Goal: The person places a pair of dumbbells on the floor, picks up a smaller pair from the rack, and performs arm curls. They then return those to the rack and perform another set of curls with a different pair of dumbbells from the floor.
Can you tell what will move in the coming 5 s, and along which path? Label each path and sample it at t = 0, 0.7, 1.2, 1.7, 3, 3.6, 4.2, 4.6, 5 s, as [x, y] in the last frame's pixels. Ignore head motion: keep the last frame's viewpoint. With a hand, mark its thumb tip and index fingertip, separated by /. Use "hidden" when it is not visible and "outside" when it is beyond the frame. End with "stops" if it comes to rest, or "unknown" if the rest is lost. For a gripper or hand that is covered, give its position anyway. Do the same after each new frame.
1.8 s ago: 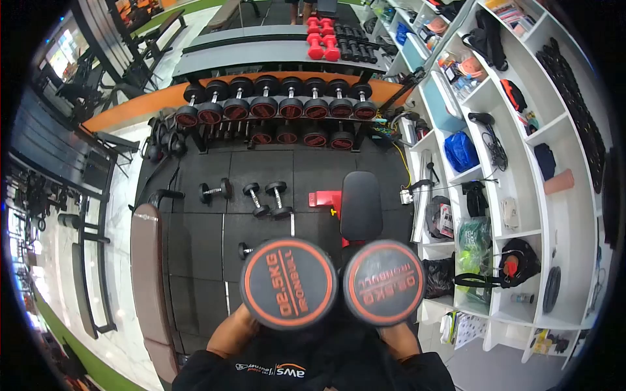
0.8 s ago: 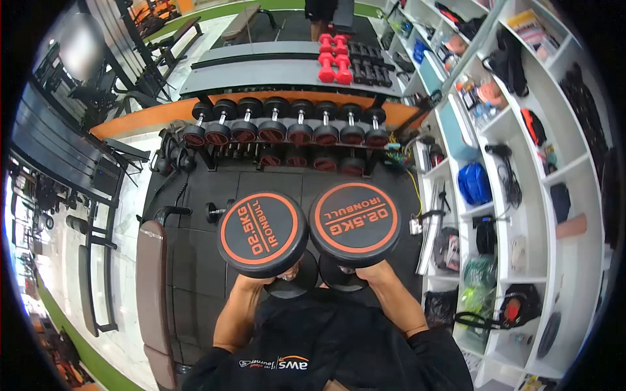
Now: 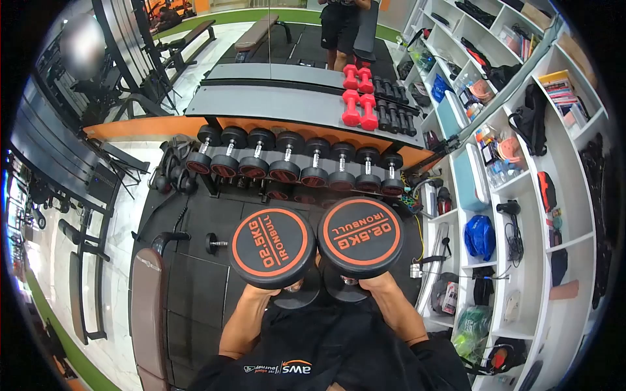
black 2.5 kg dumbbell: [279, 258] [333, 129] [323, 99] [301, 80] [311, 84] [311, 91] stops
black 2.5 kg dumbbell: [356, 248] [388, 117] [368, 96] [343, 78] [335, 86] [334, 92] [333, 96] stops
left hand: [277, 251]/[291, 271] [339, 137]/[342, 131] [332, 101]/[337, 108] [305, 82]/[306, 86] [318, 86]/[314, 86] [318, 92]/[314, 92] stops
right hand: [341, 255]/[339, 251] [382, 119]/[379, 120] [359, 97]/[358, 100] [334, 79]/[333, 80] [327, 83]/[330, 87] [327, 89]/[330, 91] [327, 94]/[329, 96] stops

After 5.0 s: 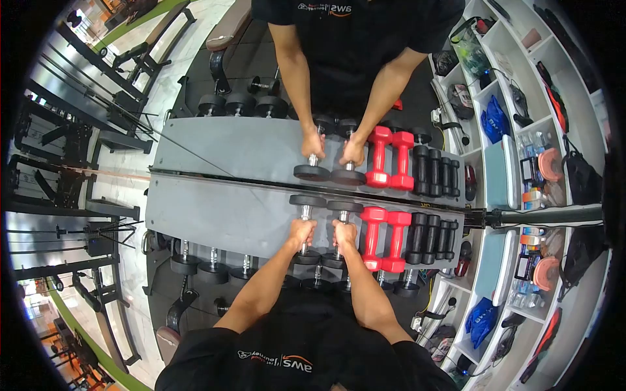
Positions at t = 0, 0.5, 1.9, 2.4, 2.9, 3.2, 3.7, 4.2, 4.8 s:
left hand: [316, 223]/[313, 229] [316, 225]/[312, 229] [310, 221]/[304, 223] [322, 233]/[299, 220] [310, 270]/[316, 253] [307, 268]/[313, 257] [311, 273]/[314, 254] [293, 337]/[273, 328] [308, 381]/[294, 379]
right hand: [333, 222]/[336, 228] [334, 222]/[335, 229] [322, 263]/[332, 250] [322, 264]/[332, 256] [322, 264]/[332, 256] [322, 263]/[333, 254] [321, 266]/[333, 248] [318, 290]/[319, 271] [305, 370]/[281, 365]

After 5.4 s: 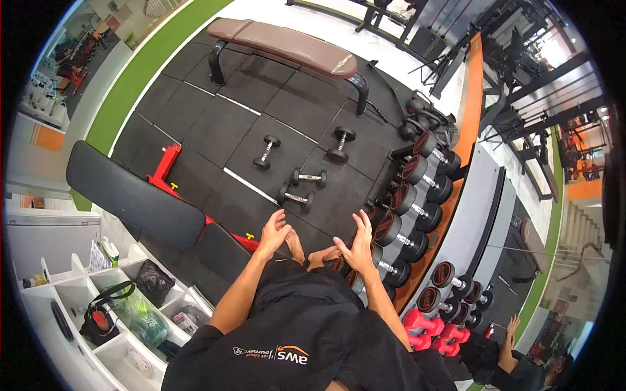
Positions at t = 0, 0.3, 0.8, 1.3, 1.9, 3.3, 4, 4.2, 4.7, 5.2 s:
left hand: [288, 226]/[282, 209] [274, 211]/[269, 193] [244, 187]/[242, 177] [250, 154]/[246, 146] [235, 124]/[235, 120] [206, 81]/[215, 80] [250, 47]/[258, 51] [261, 36]/[268, 41] [275, 43]/[282, 51] [256, 48]/[262, 58]
right hand: [337, 239]/[356, 214] [319, 229]/[339, 202] [314, 196]/[333, 168] [342, 149]/[355, 130] [305, 120]/[319, 104] [274, 101]/[285, 100] [298, 77]/[302, 78] [291, 74]/[296, 77] [242, 87]/[248, 91] [199, 104]/[205, 108]

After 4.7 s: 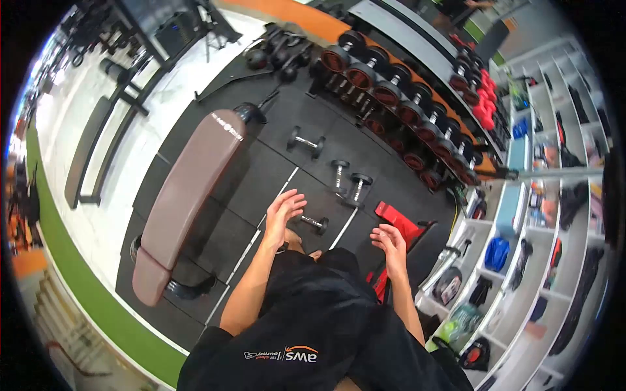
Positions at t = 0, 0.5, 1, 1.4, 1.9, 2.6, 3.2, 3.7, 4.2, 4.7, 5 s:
left hand: [291, 200]/[296, 191] [315, 227]/[321, 217] [308, 236]/[315, 227] [303, 223]/[310, 215] [307, 219]/[313, 208] [315, 246]/[315, 234] [285, 252]/[286, 241] [305, 232]/[305, 228] [306, 217]/[304, 222] [308, 214]/[307, 216] [308, 211]/[311, 214]
right hand: [384, 233]/[381, 226] [384, 282]/[383, 275] [384, 271]/[379, 263] [379, 251]/[373, 244] [393, 233]/[384, 228] [395, 219]/[388, 216] [385, 214]/[377, 212] [363, 194]/[358, 194] [349, 172]/[343, 173] [333, 172]/[334, 173] [335, 172]/[336, 175]

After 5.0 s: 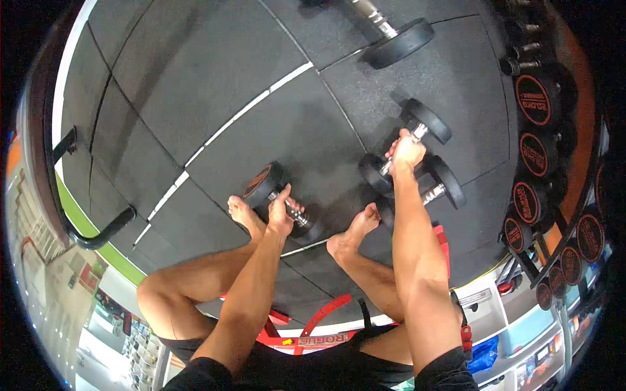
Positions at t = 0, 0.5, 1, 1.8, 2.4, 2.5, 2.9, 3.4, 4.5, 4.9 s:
black 5 kg dumbbell: [287, 205] [284, 139] [289, 120] [285, 120] [286, 120] [287, 119] [287, 119] [288, 119] [287, 121] [294, 120]
black 5 kg dumbbell: [405, 148] [407, 148] [407, 148] [406, 146] [403, 144] [403, 145] [402, 144] [392, 136] [388, 134] [388, 132]
left hand: [288, 186]/[290, 197] [296, 118]/[288, 132] [306, 99]/[304, 107] [298, 101]/[293, 112] [297, 101]/[296, 114] [297, 101]/[297, 114] [298, 102]/[296, 114] [295, 103]/[295, 113] [299, 102]/[292, 108] [309, 99]/[303, 116]
right hand: [402, 129]/[399, 138] [404, 132]/[398, 142] [402, 131]/[397, 141] [405, 130]/[400, 140] [400, 122]/[395, 134] [401, 123]/[395, 135] [399, 120]/[393, 131] [386, 111]/[388, 125] [393, 105]/[390, 120] [389, 105]/[386, 124]

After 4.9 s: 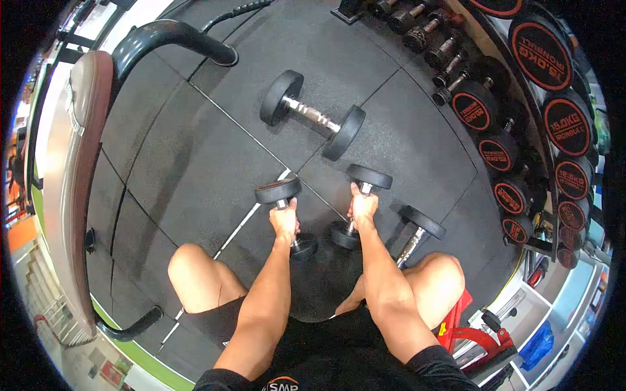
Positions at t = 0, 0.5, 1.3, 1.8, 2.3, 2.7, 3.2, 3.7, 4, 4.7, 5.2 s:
black 5 kg dumbbell: [287, 217] [289, 216] [290, 217] [292, 217] [292, 215] [276, 254] hidden hidden hidden hidden hidden
black 5 kg dumbbell: [359, 204] [360, 204] [359, 206] [360, 206] [357, 235] [379, 311] hidden hidden hidden hidden hidden
left hand: [294, 198]/[292, 212] [292, 204]/[295, 212] [293, 207]/[289, 216] [293, 204]/[295, 211] [297, 203]/[298, 210] [289, 237]/[285, 247] unknown
right hand: [354, 183]/[356, 198] [354, 188]/[357, 197] [353, 194]/[351, 203] [356, 192]/[358, 198] [348, 222]/[348, 234] [367, 285]/[371, 307] unknown

